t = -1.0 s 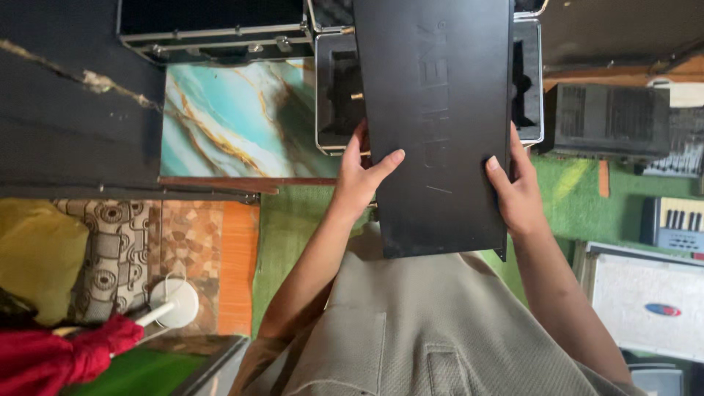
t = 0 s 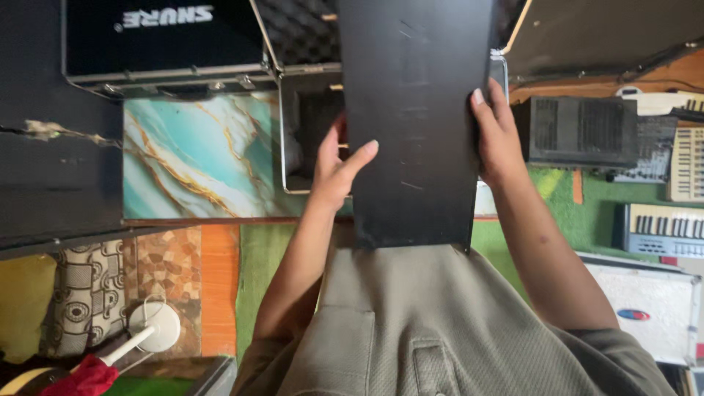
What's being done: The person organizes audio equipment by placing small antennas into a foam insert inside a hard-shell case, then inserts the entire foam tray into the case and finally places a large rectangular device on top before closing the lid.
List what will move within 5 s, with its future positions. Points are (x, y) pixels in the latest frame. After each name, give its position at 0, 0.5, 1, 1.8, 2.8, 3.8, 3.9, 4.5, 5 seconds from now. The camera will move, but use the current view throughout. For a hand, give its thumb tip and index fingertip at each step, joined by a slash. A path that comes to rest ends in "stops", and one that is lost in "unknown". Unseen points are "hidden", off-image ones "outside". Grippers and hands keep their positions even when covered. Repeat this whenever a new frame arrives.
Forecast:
black rectangular Ashley audio receiver: (416, 99) (427, 91) (435, 82) (447, 112) (426, 124) (395, 119) (394, 122) (388, 128) (394, 137)
left hand: (374, 145)/(358, 108) (379, 111)/(371, 78) (386, 85)/(375, 60) (391, 118)/(383, 78) (344, 116)/(283, 66) (285, 122)/(269, 103) (284, 119)/(268, 99) (284, 102)/(272, 90) (289, 121)/(284, 101)
right hand: (479, 93)/(477, 74) (489, 82)/(475, 70) (491, 82)/(488, 73) (383, 76)/(417, 48) (417, 51)/(458, 67) (529, 49)/(520, 54) (534, 54)/(507, 65) (523, 88)/(504, 95) (518, 101)/(494, 109)

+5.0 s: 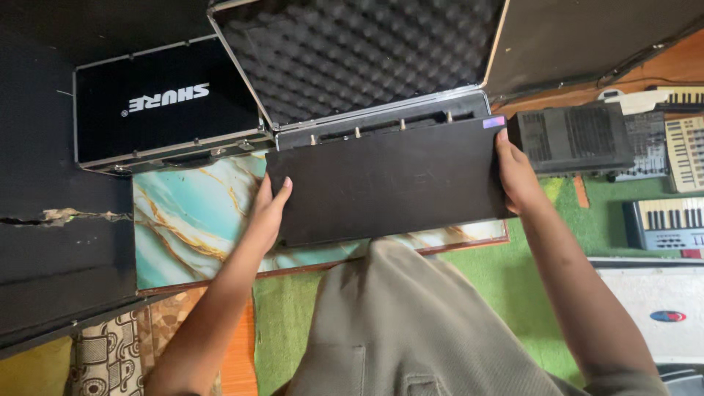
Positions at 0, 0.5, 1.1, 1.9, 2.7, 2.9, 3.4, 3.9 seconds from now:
black rectangular Ashley audio receiver: (391, 179) (387, 177) (383, 166) (383, 157) (388, 158) stops
left hand: (288, 179)/(282, 159) (296, 178)/(278, 160) (300, 165)/(288, 148) (298, 161)/(285, 146) (301, 163)/(284, 149) (302, 164)/(285, 151) (304, 165)/(284, 153) (310, 169)/(287, 153)
right hand: (504, 131)/(483, 139) (492, 142)/(483, 135) (481, 137)/(472, 136) (476, 131)/(474, 129) (477, 122)/(477, 120) (477, 123)/(475, 122) (478, 126)/(473, 126) (479, 123)/(476, 128)

